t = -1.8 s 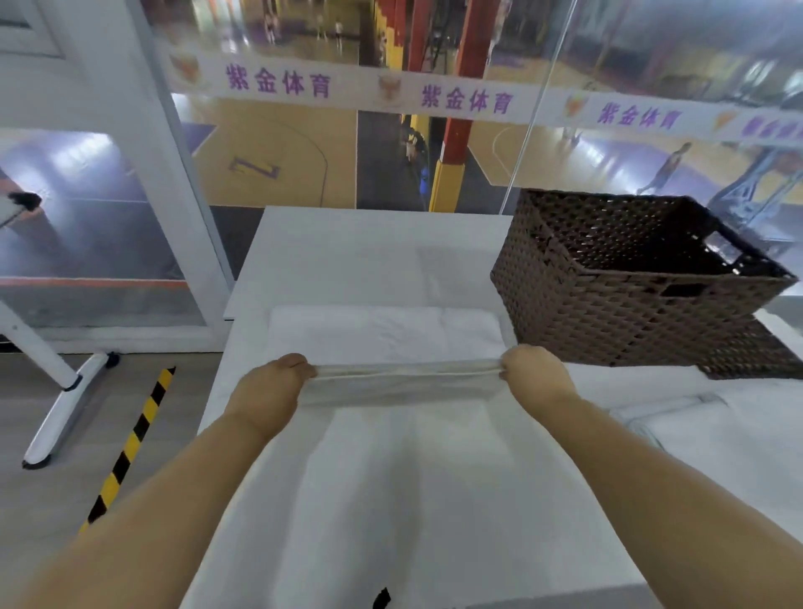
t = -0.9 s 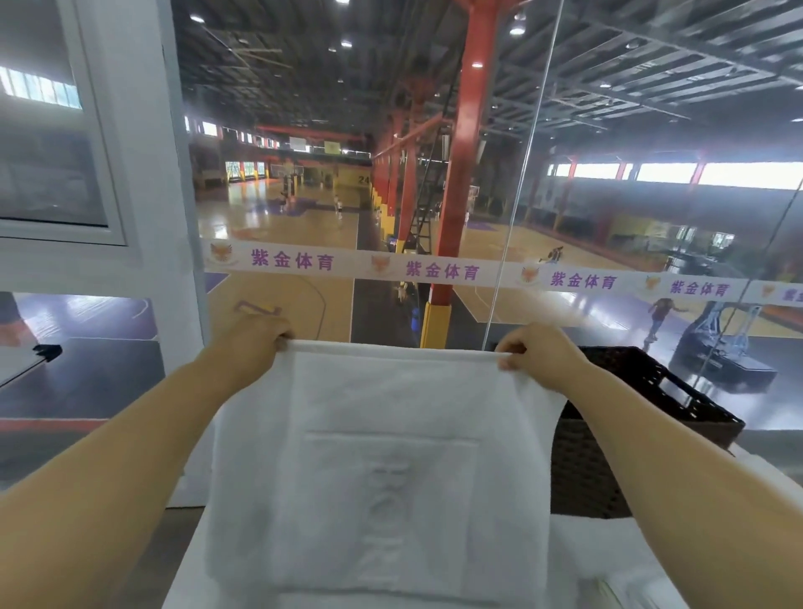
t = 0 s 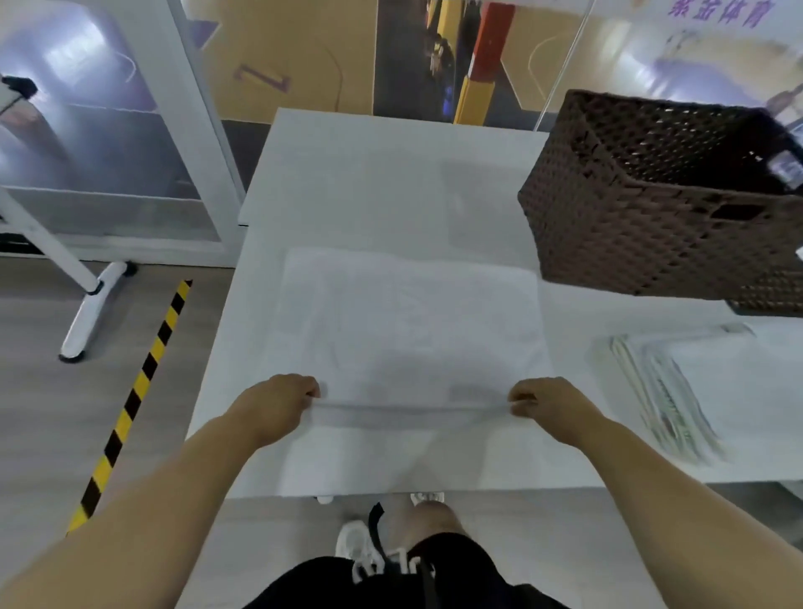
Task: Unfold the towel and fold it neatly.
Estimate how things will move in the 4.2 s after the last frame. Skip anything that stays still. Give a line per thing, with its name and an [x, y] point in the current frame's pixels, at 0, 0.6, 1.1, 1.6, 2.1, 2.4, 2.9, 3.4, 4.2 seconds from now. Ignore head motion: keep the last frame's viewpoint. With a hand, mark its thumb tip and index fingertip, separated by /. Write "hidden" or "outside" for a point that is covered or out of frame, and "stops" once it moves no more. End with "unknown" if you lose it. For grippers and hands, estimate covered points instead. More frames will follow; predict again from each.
white embossed towel: [408, 342] [419, 303] [415, 300] [415, 289] [410, 296] [406, 293] [429, 297] [434, 297] [452, 288]
left hand: [298, 393]/[315, 394] [316, 270]/[331, 269] [348, 257]/[354, 251] [354, 237]/[349, 244] [376, 258]/[380, 263] [365, 275]/[362, 279] [396, 270]/[378, 272] [394, 275]/[380, 273] [401, 281]/[401, 257]
right hand: [512, 406]/[510, 408] [517, 287]/[516, 293] [487, 275]/[487, 274] [483, 251]/[485, 257] [454, 303]/[461, 308] [447, 260]/[431, 244] [464, 288]/[484, 276] [469, 286]/[479, 281] [496, 292]/[510, 272]

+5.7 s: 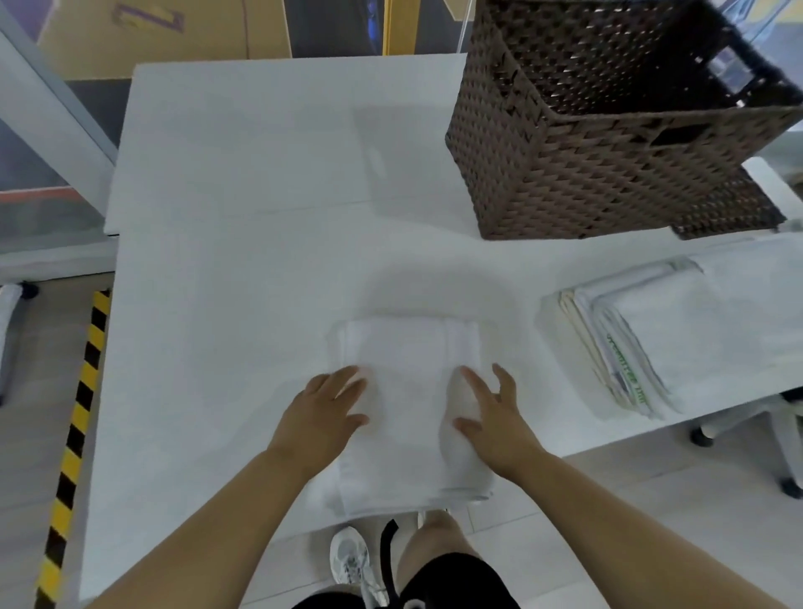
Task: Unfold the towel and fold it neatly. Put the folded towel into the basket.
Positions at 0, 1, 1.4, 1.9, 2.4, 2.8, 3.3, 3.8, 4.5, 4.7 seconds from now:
white embossed towel: [409, 408] [511, 324] [657, 90] outside [581, 57] [495, 130] [452, 192] [459, 165] stops
left hand: [365, 416]/[362, 383] [375, 338]/[371, 326] [450, 146]/[437, 142] [584, 37]/[562, 8] [491, 93]/[479, 66] [401, 106]/[381, 92] [401, 99]/[388, 93] [429, 110]/[414, 115] [682, 223]/[661, 225] [692, 281]/[671, 269]
right hand: [457, 419]/[461, 366] [535, 310]/[503, 279] [781, 38]/outside outside [634, 9]/outside [515, 80]/[483, 65] [497, 168]/[477, 151] [556, 102]/[534, 68] [728, 269]/[702, 235] [733, 304]/[713, 268]

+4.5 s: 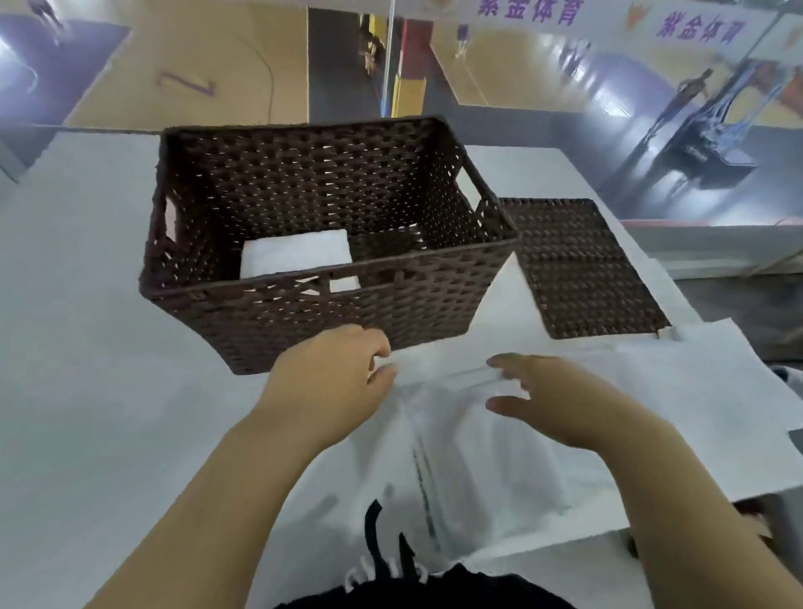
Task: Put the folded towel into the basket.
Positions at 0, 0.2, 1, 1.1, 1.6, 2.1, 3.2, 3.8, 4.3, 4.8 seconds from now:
white towel stack with green trim: [483, 458] [483, 458] [405, 454] [392, 453] [393, 456] [395, 460] [438, 441] [355, 186] [278, 218] [280, 262]
left hand: [399, 350]/[394, 348] [465, 403]/[459, 384] [390, 454]/[372, 405] [376, 454]/[332, 404] [377, 448]/[351, 465] [386, 479]/[367, 446] [416, 452]/[403, 432] [311, 172]/[203, 120] [249, 199]/[202, 178] [225, 241]/[226, 241]
right hand: [483, 398]/[481, 353] [524, 430]/[521, 384] [438, 441]/[425, 394] [423, 440]/[416, 393] [419, 440]/[439, 392] [423, 468]/[429, 433] [472, 429]/[476, 374] [410, 184]/[433, 109] [303, 201]/[337, 183] [302, 246]/[319, 239]

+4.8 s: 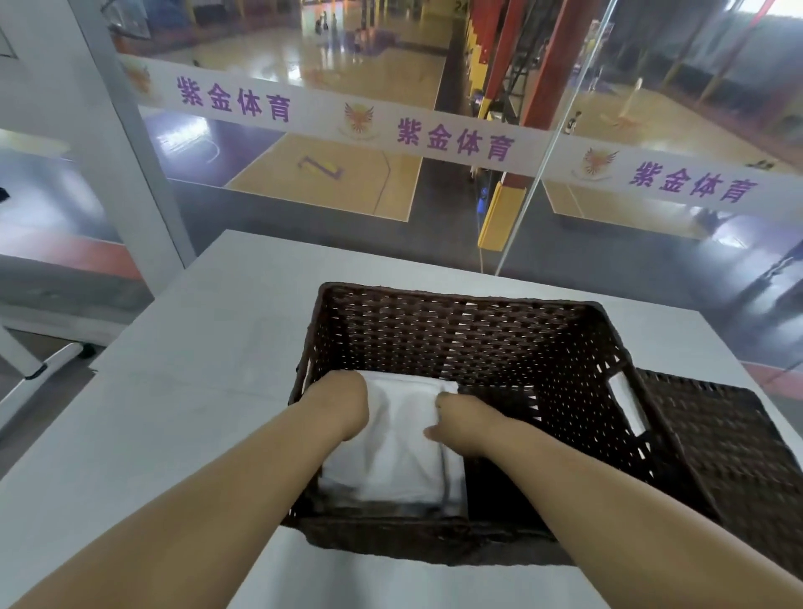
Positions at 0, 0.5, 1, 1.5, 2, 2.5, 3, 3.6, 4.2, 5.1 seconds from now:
white towel stack with green trim: [395, 439] [406, 425] stops
stack of folded white towels: outside outside outside outside outside outside outside outside outside [543, 415]
left hand: [348, 409]/[347, 404] [475, 440]/[445, 414] outside outside outside outside outside outside outside [526, 417]/[504, 353]
right hand: [424, 429]/[440, 415] [581, 479]/[567, 415] outside outside outside outside outside outside outside [575, 409]/[569, 336]

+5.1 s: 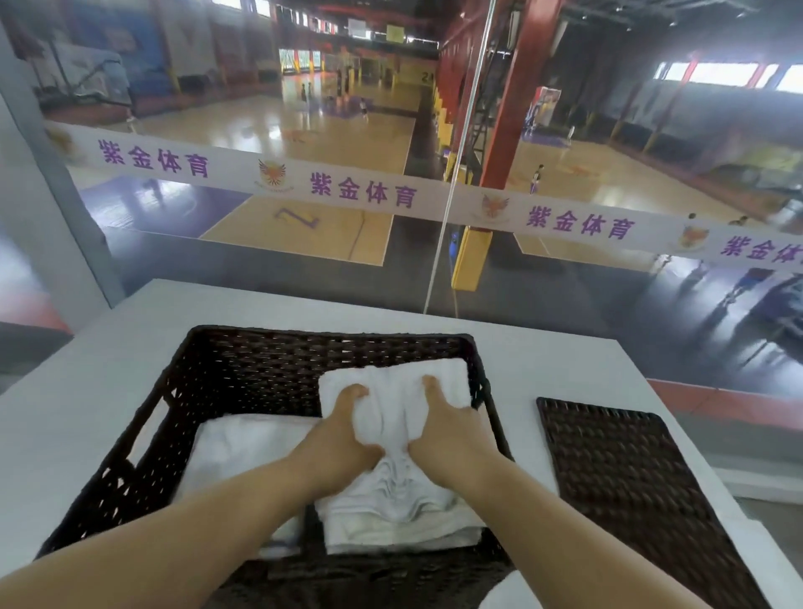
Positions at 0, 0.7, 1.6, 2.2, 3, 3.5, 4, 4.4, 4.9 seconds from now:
stack of folded white towels: [398, 450] [393, 487] [432, 482] [432, 482] [432, 482] [432, 482] [432, 482] [432, 482] hidden
stack of folded white towels: outside outside outside outside outside outside outside outside [469, 481]
left hand: [378, 452]/[365, 388] [359, 465]/[364, 438] outside outside outside outside outside outside [415, 473]/[416, 415]
right hand: [425, 441]/[426, 368] [406, 468]/[420, 443] outside outside outside outside outside outside [517, 482]/[533, 390]

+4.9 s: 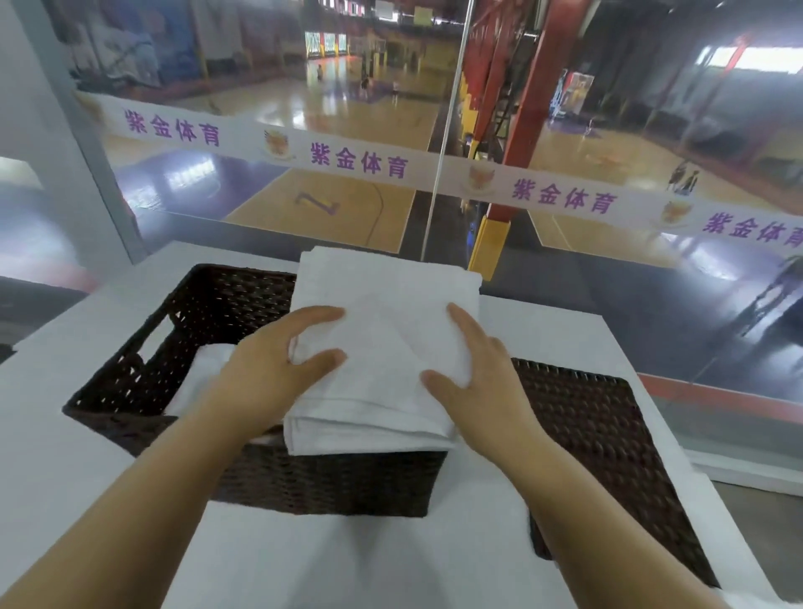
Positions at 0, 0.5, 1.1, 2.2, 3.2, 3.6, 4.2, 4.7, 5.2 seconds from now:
stack of folded white towels: [380, 352] [355, 391] [366, 389] stops
thin folded white towel: hidden hidden hidden outside outside [636, 439] [299, 291] [236, 373] [252, 374]
left hand: [344, 349]/[348, 307] [324, 390]/[333, 374] [380, 380]/[381, 367] outside outside [462, 520]/[445, 503] [180, 418]/[162, 432] [172, 422]/[158, 427] [207, 406]/[191, 419]
right hand: [428, 366]/[449, 299] [398, 391]/[399, 380] [457, 400]/[463, 353] outside outside/[754, 601] [667, 486]/[659, 438] [322, 306]/[294, 255] [261, 401]/[276, 366] [314, 376]/[317, 335]

